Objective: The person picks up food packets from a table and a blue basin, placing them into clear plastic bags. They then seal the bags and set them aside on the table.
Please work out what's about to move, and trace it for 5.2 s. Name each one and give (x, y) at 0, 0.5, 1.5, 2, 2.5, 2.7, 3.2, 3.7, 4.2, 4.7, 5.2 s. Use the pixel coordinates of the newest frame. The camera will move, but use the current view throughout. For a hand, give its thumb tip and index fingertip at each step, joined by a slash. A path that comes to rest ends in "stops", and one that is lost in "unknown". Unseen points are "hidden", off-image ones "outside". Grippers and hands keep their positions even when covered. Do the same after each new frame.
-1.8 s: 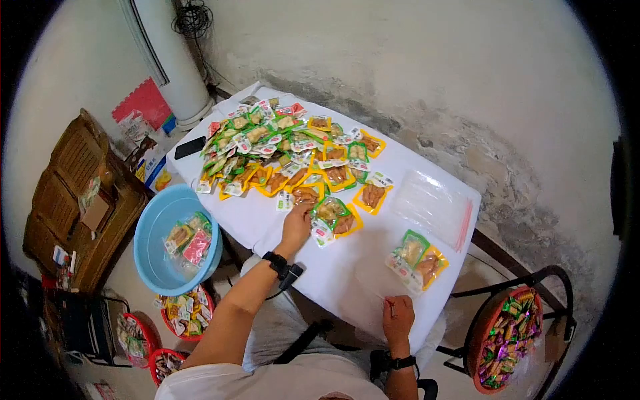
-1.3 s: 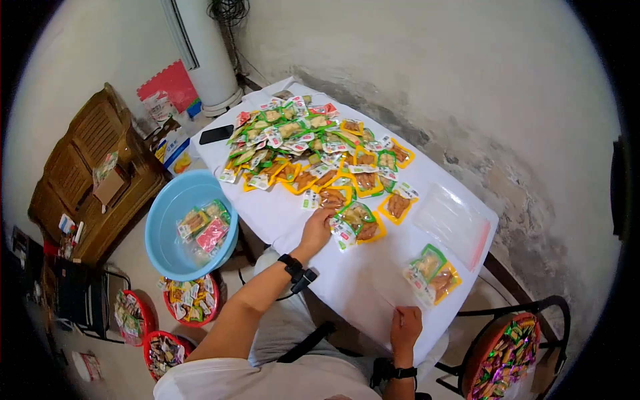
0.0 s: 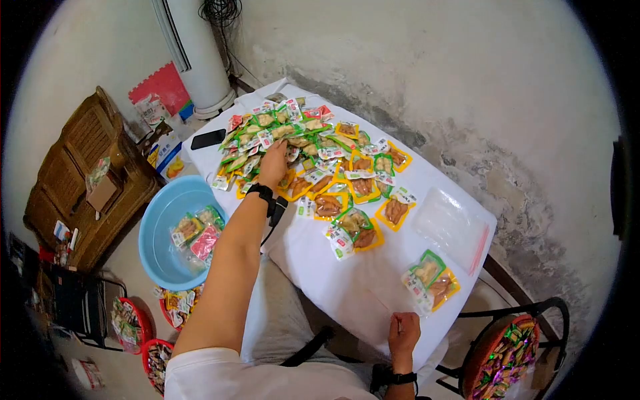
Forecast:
clear zip bag: (418, 292) (415, 290) (418, 293) (419, 296) (418, 296) (421, 296) (422, 297) (420, 298) (423, 298) (428, 299) (431, 300)
green packet of pale round snacks: hidden hidden (329, 189) (358, 242) (360, 246) (360, 246) (360, 246) (360, 246) (359, 250) (350, 298) (416, 308)
green packet of brown snacks: hidden hidden (325, 190) (353, 237) (341, 266) (340, 264) (365, 271) (370, 273) stops
small clear packet with yellow cake: hidden hidden (320, 175) (348, 234) (333, 279) (332, 277) (330, 273) (327, 267) (311, 239) stops
green packet of pale chunks: hidden hidden (328, 192) (336, 213) stops
left hand: (283, 156)/(285, 140) (279, 158)/(280, 158) (311, 169)/(312, 174) (342, 227)/(347, 225) (322, 245)/(327, 242) (335, 270)/(327, 252) (355, 290)/(356, 264) (337, 270)/(322, 242) (345, 257)/(338, 242) (328, 288)/(329, 280) (392, 308)/(398, 298)

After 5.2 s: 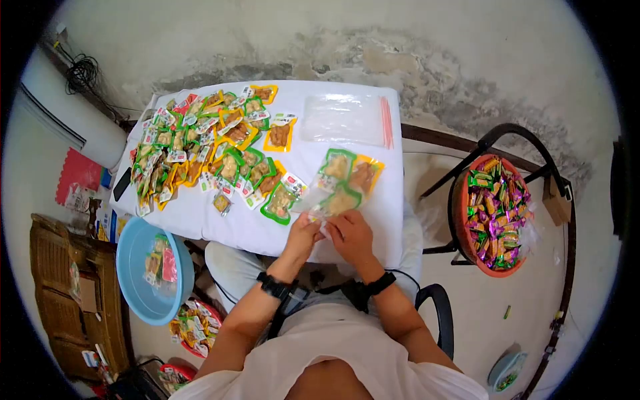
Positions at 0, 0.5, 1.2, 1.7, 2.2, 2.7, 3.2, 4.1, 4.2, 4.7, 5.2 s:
green packet of pale round snacks: (338, 204) (364, 176) stops
large green packet of pale slices: hidden hidden hidden hidden hidden (207, 157) (299, 235) (334, 195) (334, 195) (340, 200) (334, 207)
left hand: (319, 217)/(321, 205) (353, 193)/(353, 180) (332, 218)/(334, 208) (165, 201)/(158, 196) (161, 185)/(156, 174) (223, 177)/(221, 172) (292, 259)/(301, 248) (325, 224)/(334, 211) (325, 231)/(331, 221) (327, 232)/(337, 222) (338, 238)/(331, 226)
right hand: (331, 222)/(332, 219) (336, 222)/(337, 217) (341, 218)/(342, 216) (343, 219)/(342, 216) (340, 220)/(340, 216) (340, 219)/(340, 216) (339, 216)/(341, 214) (344, 217)/(345, 213) (343, 217)/(344, 213) (356, 219)/(357, 213) (347, 225)/(348, 221)

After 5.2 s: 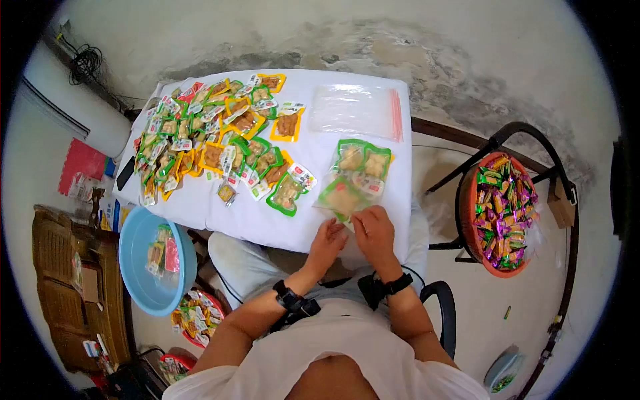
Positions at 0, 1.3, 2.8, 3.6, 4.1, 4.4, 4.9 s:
clear zip bag: (355, 182) (359, 178) (345, 183) (354, 175) (347, 177) (344, 178) (342, 184)
small clear packet with yellow cake: (227, 193) (227, 193) (228, 194) (343, 195) (348, 178) (351, 165) (351, 165)
large green packet of pale slices: (342, 199) (348, 185) (349, 156) stops
left hand: (345, 232)/(338, 218) (333, 202)/(340, 190) (236, 199)/(222, 182) (339, 198)/(347, 191) (351, 173)/(355, 173) (352, 194)/(351, 189) (236, 169)/(218, 153)

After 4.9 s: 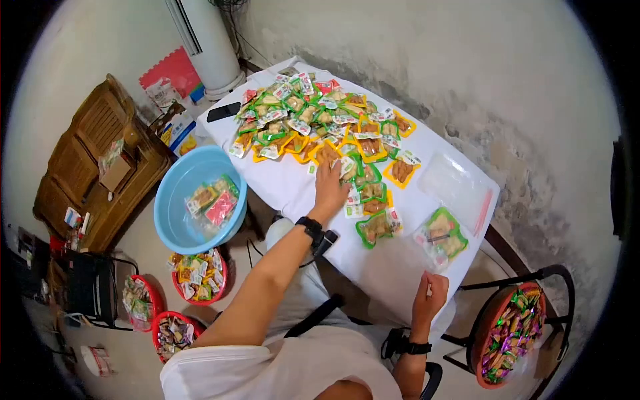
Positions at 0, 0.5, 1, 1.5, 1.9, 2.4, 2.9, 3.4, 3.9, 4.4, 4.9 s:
clear zip bag: (430, 248) (433, 244) (433, 241) (434, 240) (432, 243) (431, 241) (431, 242) (431, 239) (433, 240) (440, 244) (447, 246)
small clear packet with dark stripe: hidden hidden hidden hidden hidden hidden (322, 127) (320, 123) (319, 120) (376, 244) (434, 251)
green packet of pale round snacks: (325, 118) (325, 118) (325, 118) (325, 117) (326, 126) (327, 126) (323, 143) (317, 148) (312, 152) stops
left hand: (346, 181)/(339, 159) (333, 166)/(332, 161) (329, 134)/(319, 119) (317, 133)/(318, 125) (315, 132)/(315, 125) (317, 133)/(318, 132) (320, 146)/(320, 143) (322, 137)/(326, 125) (321, 127)/(321, 111) (349, 252)/(362, 228) (428, 258)/(433, 239)
right hand: (424, 276)/(426, 273) (425, 275)/(425, 272) (421, 274)/(423, 269) (419, 272)/(422, 268) (417, 273)/(420, 268) (413, 271)/(416, 265) (413, 272)/(415, 267) (416, 269)/(415, 265) (413, 268)/(416, 265) (423, 261)/(425, 258) (422, 266)/(426, 263)

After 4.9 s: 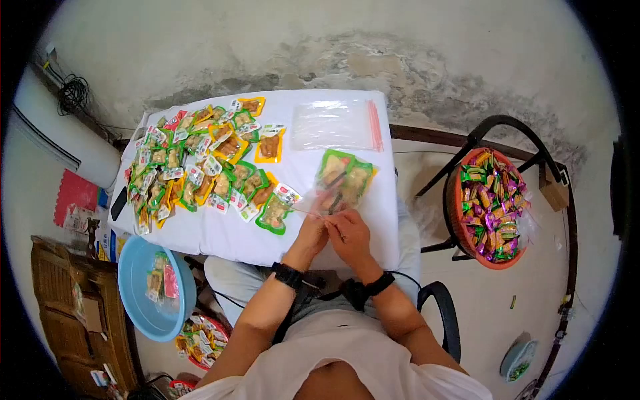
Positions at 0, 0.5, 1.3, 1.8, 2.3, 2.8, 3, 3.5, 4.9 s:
clear zip bag: (340, 186) (339, 186) (327, 199) (333, 203) (335, 219) (341, 237) (334, 244) (317, 260) (337, 257)
small clear packet with dark stripe: (334, 198) (349, 187) (346, 190) (346, 190) hidden hidden hidden hidden hidden
left hand: (333, 207)/(329, 186) (343, 197)/(333, 172) (328, 231)/(326, 212) (305, 219)/(307, 207) (292, 185)/(293, 178) (291, 200)/(295, 204) (302, 210)/(306, 215) (311, 228)/(312, 215) (348, 225)/(342, 222)
right hand: (329, 220)/(329, 215) (329, 224)/(330, 218) (342, 233)/(342, 221) (351, 230)/(352, 226) (388, 171)/(393, 176) (387, 192)/(388, 196) (360, 212)/(364, 189) (317, 224)/(321, 220) (368, 218)/(371, 215)

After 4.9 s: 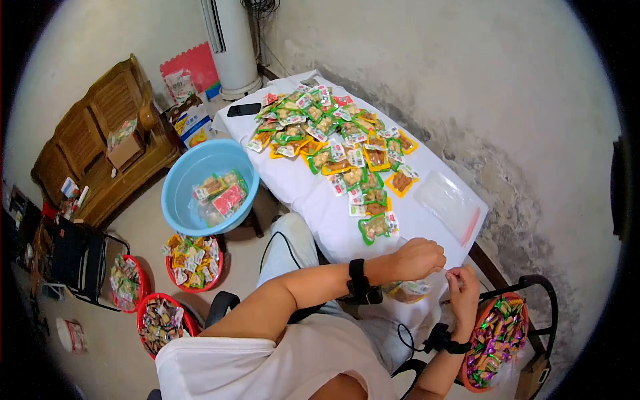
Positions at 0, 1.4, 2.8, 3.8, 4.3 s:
clear zip bag: (410, 285) (418, 285) (183, 176) (176, 199) (191, 209)
left hand: (435, 270)/(432, 265) (428, 269)/(429, 265) (173, 160)/(174, 164) (164, 184)/(164, 187) (172, 195)/(173, 198)
right hand: (449, 274)/(453, 274) (457, 279)/(459, 279) (366, 232)/(367, 232) (340, 226)/(339, 225) (342, 230)/(341, 228)

